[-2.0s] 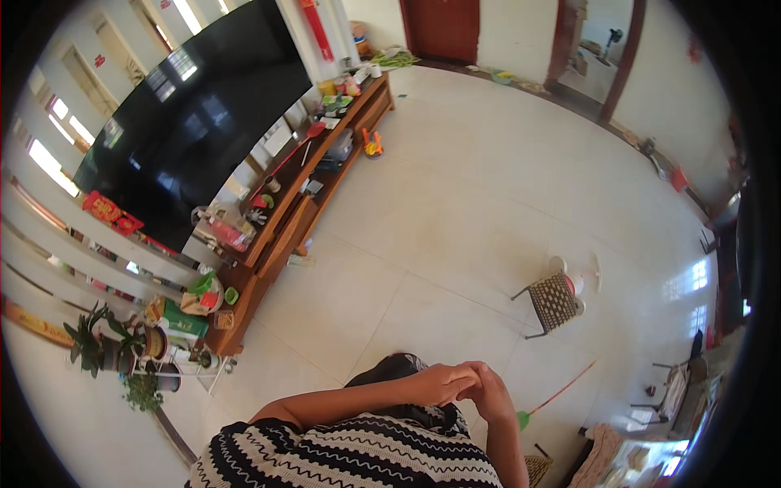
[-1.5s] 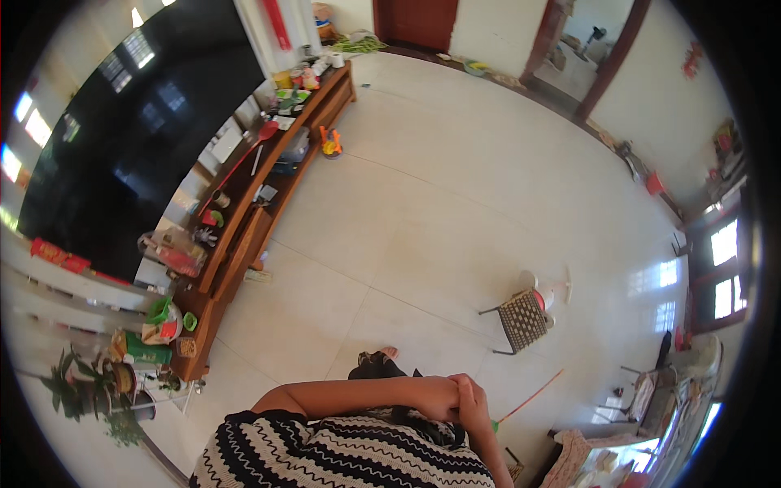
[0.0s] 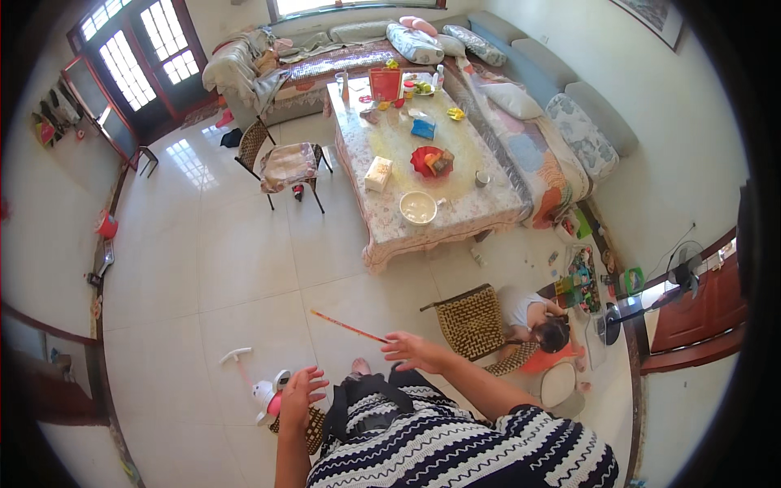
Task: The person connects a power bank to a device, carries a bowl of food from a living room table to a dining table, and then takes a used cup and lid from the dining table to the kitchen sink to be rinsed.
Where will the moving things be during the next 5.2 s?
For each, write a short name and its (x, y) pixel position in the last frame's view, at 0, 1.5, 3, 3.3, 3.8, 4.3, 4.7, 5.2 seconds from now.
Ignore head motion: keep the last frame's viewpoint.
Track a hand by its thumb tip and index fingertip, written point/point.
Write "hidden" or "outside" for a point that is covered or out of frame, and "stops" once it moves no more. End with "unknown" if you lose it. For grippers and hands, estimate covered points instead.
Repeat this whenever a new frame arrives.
white bowl of soup: (417, 207) (417, 203) (426, 150) (423, 146) (410, 174) (414, 219) (442, 275) (495, 375)
left hand: (303, 370)/(314, 367) (391, 205)/(404, 211) (390, 146)/(401, 164) (386, 138)/(394, 157) (313, 188)/(326, 205) (302, 232)/(318, 247) (335, 240)/(337, 266) (391, 269)/(403, 281)
right hand: (397, 335)/(385, 338) (434, 210)/(421, 220) (449, 161)/(435, 169) (449, 156)/(435, 164) (447, 177)/(434, 179) (459, 234)/(437, 229) (485, 304)/(464, 289) (513, 403)/(501, 380)

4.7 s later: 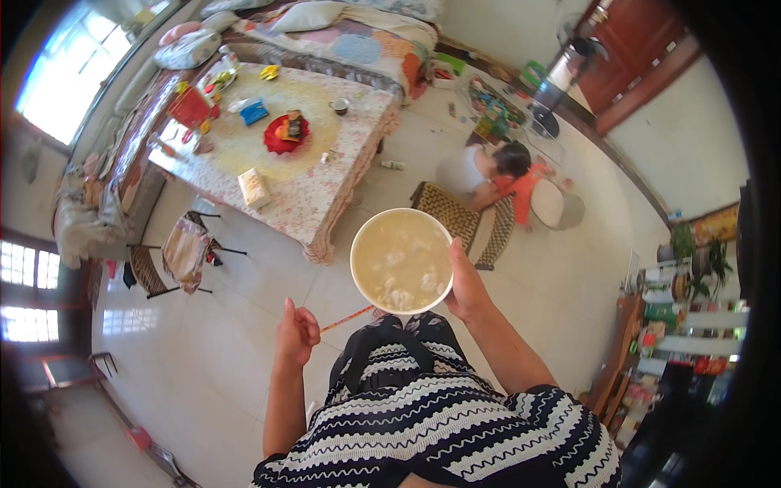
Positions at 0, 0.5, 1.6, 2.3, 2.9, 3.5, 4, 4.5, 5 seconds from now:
white bowl of soup: (403, 261) (498, 293) (621, 321) (659, 278) (667, 230) (671, 179) (668, 148) (663, 125) (661, 117)
left hand: (284, 301)/(308, 319) (353, 287)/(369, 275) (567, 272)/(568, 299) (638, 211)/(635, 229) (633, 185)/(632, 199) (647, 143)/(648, 156) (643, 131)/(644, 139) (635, 104)/(637, 114) (634, 93)/(637, 104)
right hand: (458, 239)/(425, 238) (549, 290)/(522, 277) (636, 339)/(627, 327) (670, 295)/(662, 284) (678, 242)/(671, 234) (681, 189)/(674, 182) (678, 154)/(670, 151) (672, 131)/(665, 128) (671, 123)/(663, 121)

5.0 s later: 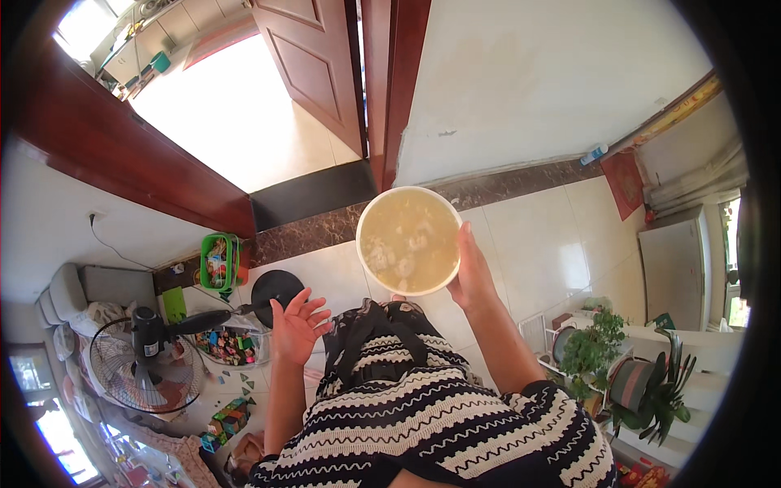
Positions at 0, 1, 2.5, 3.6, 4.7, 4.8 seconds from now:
white bowl of soup: (410, 240) (348, 166) (209, 59) (150, 66) (99, 128) (96, 132)
left hand: (270, 300)/(308, 291) (241, 273)/(272, 254) (172, 139)/(191, 126) (137, 114)/(148, 106) (93, 163)/(97, 165) (91, 167)/(94, 169)
right hand: (466, 225)/(437, 221) (386, 135)/(366, 146) (221, 35)/(218, 48) (153, 49)/(153, 60) (99, 113)/(100, 124) (95, 118)/(97, 128)

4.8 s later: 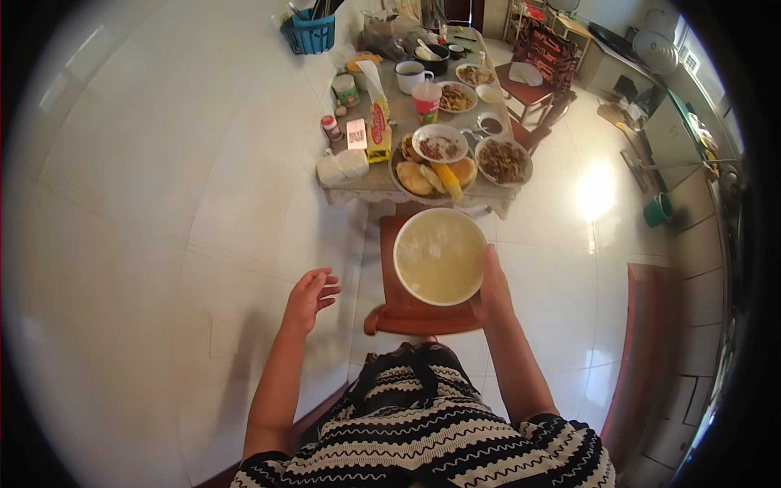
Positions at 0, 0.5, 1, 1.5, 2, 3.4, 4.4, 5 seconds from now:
white bowl of soup: (442, 256) (430, 219) (432, 207) (444, 207) (460, 219) (479, 218) (473, 210) (468, 208)
round metal tray with flatbreads, corn and a dish of peanuts: (433, 168) (433, 168) (433, 168) (428, 166) (426, 165) (419, 162) (428, 147) (428, 147)
left hand: (322, 274)/(330, 271) (339, 200)/(333, 195) (401, 196)/(405, 203) (401, 199)/(403, 199) (395, 191)/(398, 192) (378, 173)/(379, 177) (420, 199)/(427, 192) (410, 193)/(415, 192)
right hand: (492, 247)/(466, 244) (478, 206)/(458, 206) (479, 200)/(463, 199) (490, 204)/(474, 201) (503, 219)/(487, 215) (510, 228)/(497, 220) (501, 219)/(491, 211) (496, 217)/(487, 210)

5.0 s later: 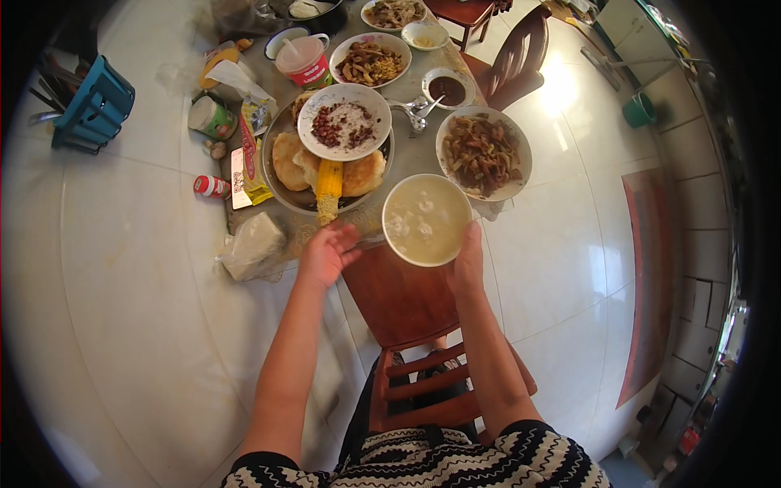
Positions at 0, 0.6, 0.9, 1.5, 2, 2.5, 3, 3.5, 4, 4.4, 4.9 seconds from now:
white bowl of soup: (427, 220) (417, 212) (418, 210) (416, 205) (416, 204) (415, 201) (416, 201) stops
pink paper cup: (305, 63) (305, 63) (305, 63) (305, 63) (305, 63) (305, 64) (274, 76) (314, 356) (446, 475) outside outside
clear plastic lid with straw: (299, 54) (299, 54) (299, 54) (299, 54) (299, 54) (295, 49) (224, 65) (272, 362) outside outside outside
left hand: (334, 231)/(344, 222) (371, 210)/(383, 200) (372, 209)/(382, 199) (372, 206)/(379, 197) (312, 98)/(280, 89) (319, 53)/(282, 47) (246, 75)/(221, 49) (307, 374)/(250, 319) outside/(431, 480) outside outside
right hand: (473, 224)/(457, 211) (467, 212)/(455, 200) (465, 210)/(452, 197) (463, 205)/(449, 199) (469, 221)/(452, 215) (466, 218)/(451, 215) (459, 217)/(448, 211) (455, 219)/(448, 216) (470, 400)/(425, 402) (494, 458)/(474, 447) (583, 458)/(583, 444)

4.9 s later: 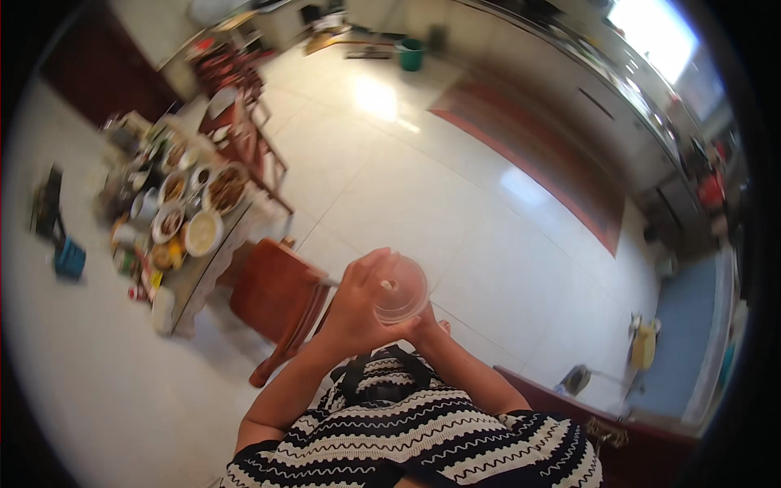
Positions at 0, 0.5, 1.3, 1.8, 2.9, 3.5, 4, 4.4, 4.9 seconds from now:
pink paper cup: (400, 290) (570, 242) (640, 245) (662, 242) (677, 207) (683, 168) (671, 152) (666, 146) (665, 134)
clear plastic lid with straw: (395, 288) (601, 226) (683, 206) (700, 214) (702, 153) (684, 117) (668, 102) (662, 92) (659, 91)
left hand: (410, 317)/(399, 258) (584, 251)/(602, 205) (681, 205)/(674, 208) (699, 217)/(692, 216) (701, 144)/(697, 153) (684, 111)/(679, 111) (667, 96)/(663, 98) (661, 87)/(656, 90) (657, 86)/(652, 89)
right hand: (408, 281)/(386, 271) (562, 245)/(552, 238) (645, 246)/(643, 232) (668, 241)/(666, 235) (679, 209)/(678, 201) (686, 173)/(682, 168) (675, 156)/(671, 151) (672, 152)/(669, 150) (672, 137)/(672, 140)

